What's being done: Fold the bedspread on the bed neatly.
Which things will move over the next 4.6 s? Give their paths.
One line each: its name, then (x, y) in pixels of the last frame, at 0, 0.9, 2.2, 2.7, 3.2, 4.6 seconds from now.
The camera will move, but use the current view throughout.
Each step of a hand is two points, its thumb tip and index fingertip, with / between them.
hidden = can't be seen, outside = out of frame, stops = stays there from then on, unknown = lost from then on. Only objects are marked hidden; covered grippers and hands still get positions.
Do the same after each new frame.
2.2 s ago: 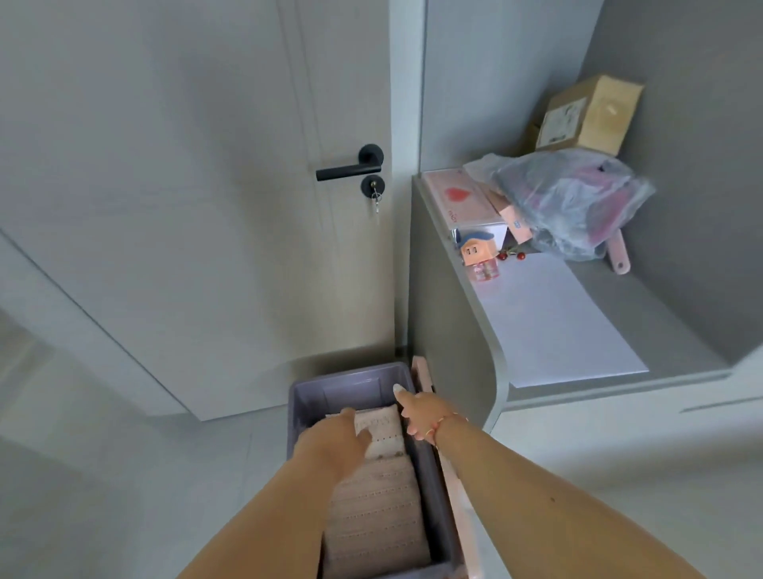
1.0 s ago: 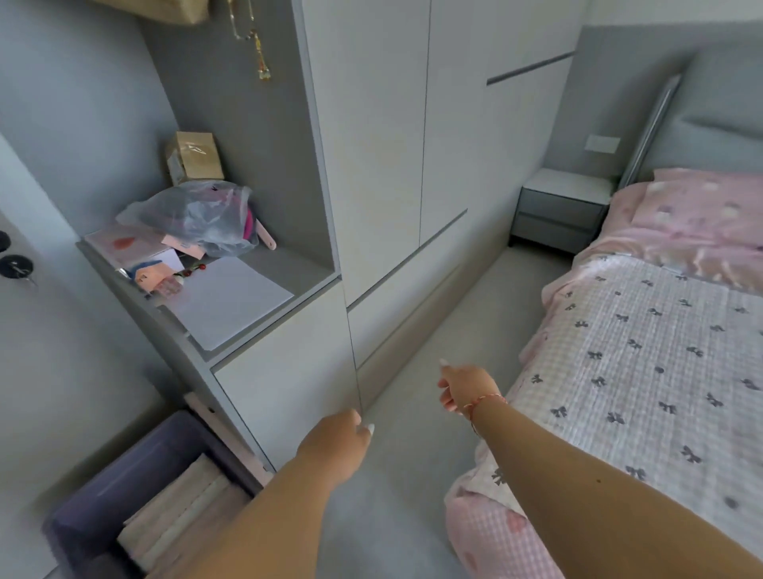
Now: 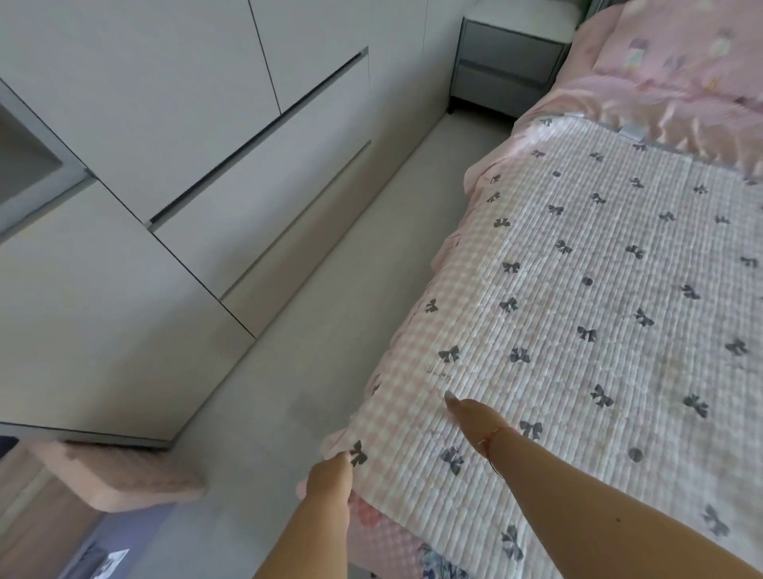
bow-patterned bedspread with pink ruffles: (584, 322) (693, 328) outside outside outside hidden
left hand: (351, 459)/(353, 468) (473, 385)/(467, 368) outside unknown
right hand: (450, 391)/(454, 405) (456, 309)/(444, 319) outside outside outside unknown

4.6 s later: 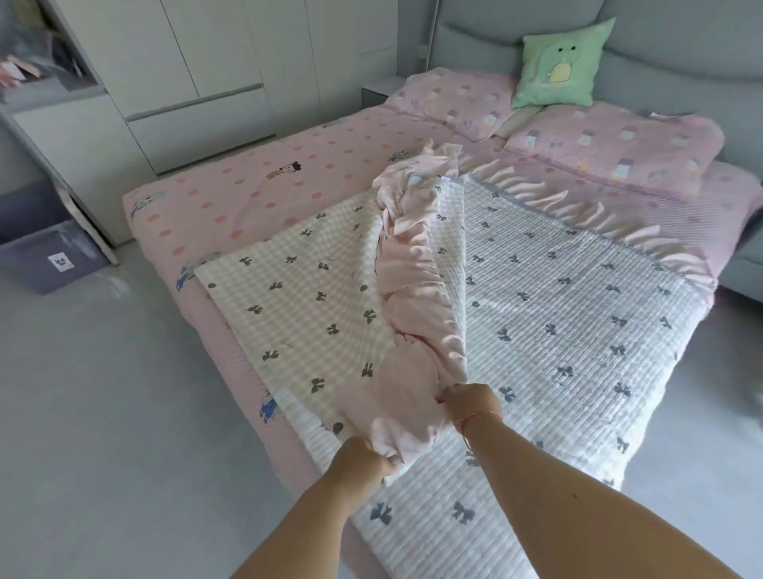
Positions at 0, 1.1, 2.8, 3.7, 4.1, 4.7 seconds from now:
bow-patterned bedspread with pink ruffles: (465, 304) (511, 383) hidden (531, 398) (565, 397) (564, 330)
left hand: (402, 457)/(388, 464) outside unknown
right hand: (451, 393)/(449, 392) (535, 540)/(542, 568) unknown

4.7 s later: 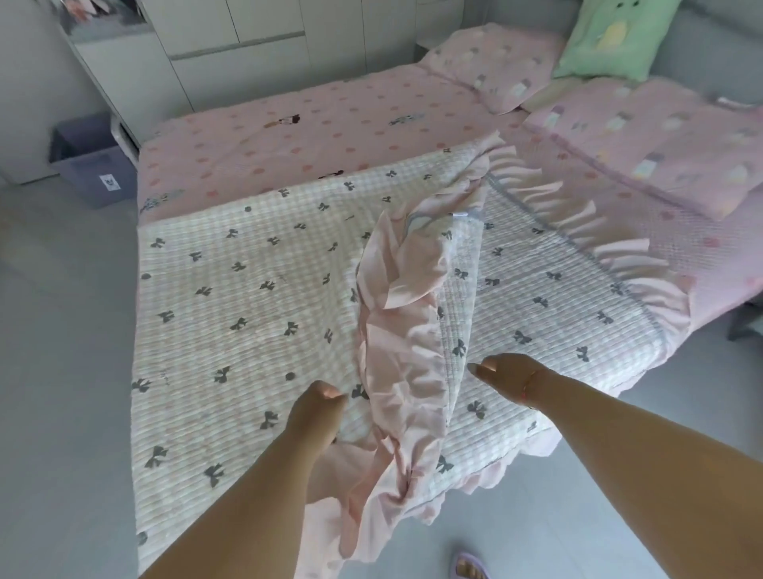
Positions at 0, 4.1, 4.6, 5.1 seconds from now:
left hand: (341, 400)/(341, 406) (544, 296)/(521, 290) unknown

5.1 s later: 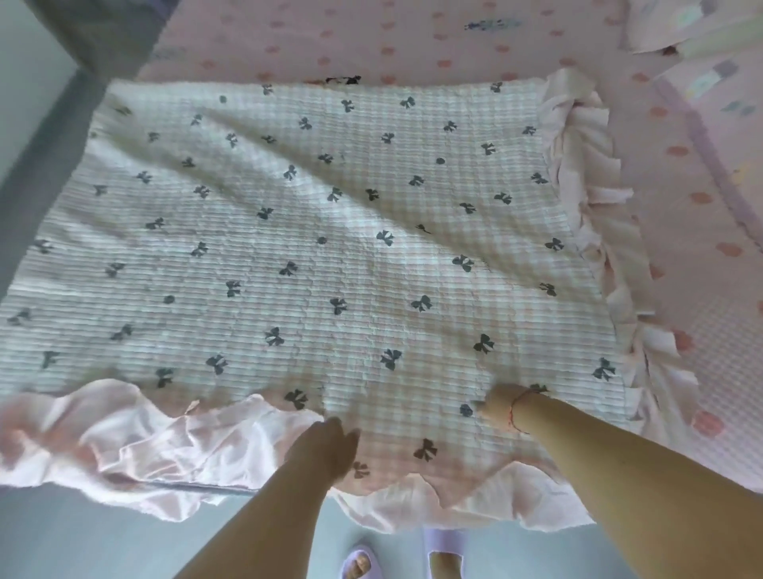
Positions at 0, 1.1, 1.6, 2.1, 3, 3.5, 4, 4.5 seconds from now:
bow-patterned bedspread with pink ruffles: (334, 286) (334, 286) (334, 286) (334, 286) (334, 286) (310, 278) (288, 259) (266, 233)
left hand: (353, 424)/(337, 428) outside outside outside (59, 85)/(82, 91) (138, 84)/(162, 83) (166, 90)/(167, 95) (177, 92)/(184, 96)
right hand: (482, 404)/(495, 406) (67, 391)/(79, 407) outside/(12, 328) outside/(25, 295) (117, 196)/(103, 188) unknown

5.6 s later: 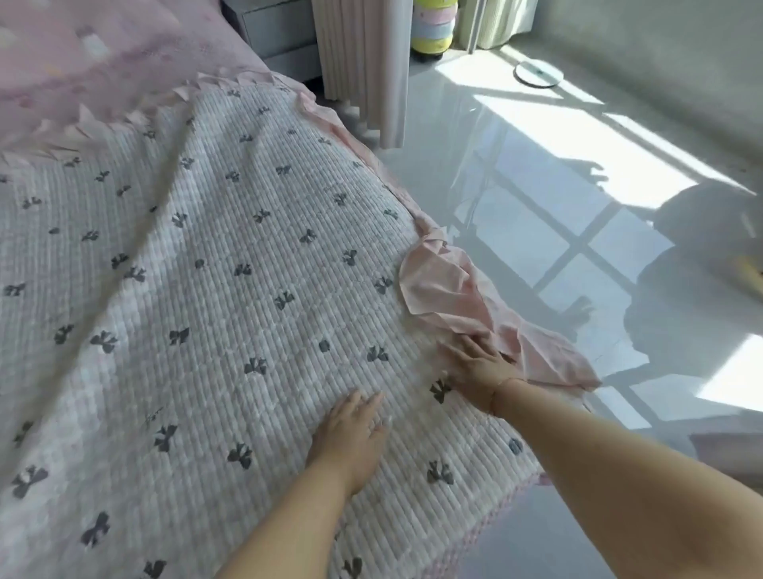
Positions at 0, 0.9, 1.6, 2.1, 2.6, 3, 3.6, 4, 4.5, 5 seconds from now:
bow-patterned bedspread with pink ruffles: (232, 310) (354, 258) (293, 258) (82, 361) outside outside outside outside outside (65, 330)
left hand: (386, 412)/(378, 385) (505, 350)/(497, 334) (445, 319)/(438, 321) (200, 340)/(272, 358) outside/(84, 434) outside outside outside (11, 484)/(35, 435) (80, 373)/(71, 346)
right hand: (443, 370)/(439, 338) (556, 348)/(560, 366) (518, 317)/(508, 312) (252, 408)/(257, 381) outside outside outside (30, 542)/(29, 570) (68, 420)/(98, 411) (131, 331)/(96, 372)

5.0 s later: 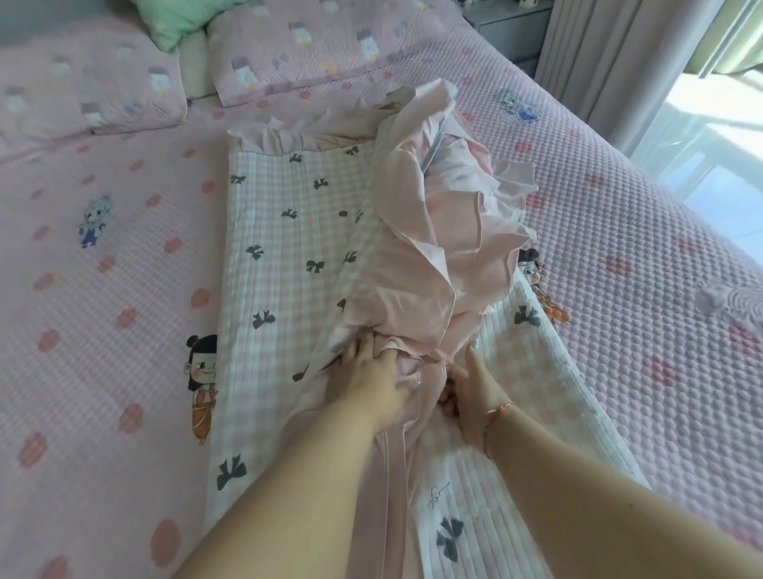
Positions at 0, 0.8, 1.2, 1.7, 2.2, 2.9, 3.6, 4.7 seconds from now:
bow-patterned bedspread with pink ruffles: (399, 322) (393, 335) (387, 345) (387, 344) (390, 342) (384, 362) (385, 390) (403, 476)
left hand: (416, 377)/(393, 340) (361, 354)/(366, 354) (253, 332)/(253, 325) (296, 345)/(284, 333) (257, 342)/(248, 340) (304, 463)/(264, 412) (331, 481)/(292, 432) outside/(222, 571)
right hand: (464, 340)/(424, 378) (470, 345)/(444, 385) (470, 347)/(440, 386) (468, 345)/(435, 385) (464, 347)/(434, 383) (466, 344)/(433, 384) (433, 433)/(409, 393) (625, 556)/outside

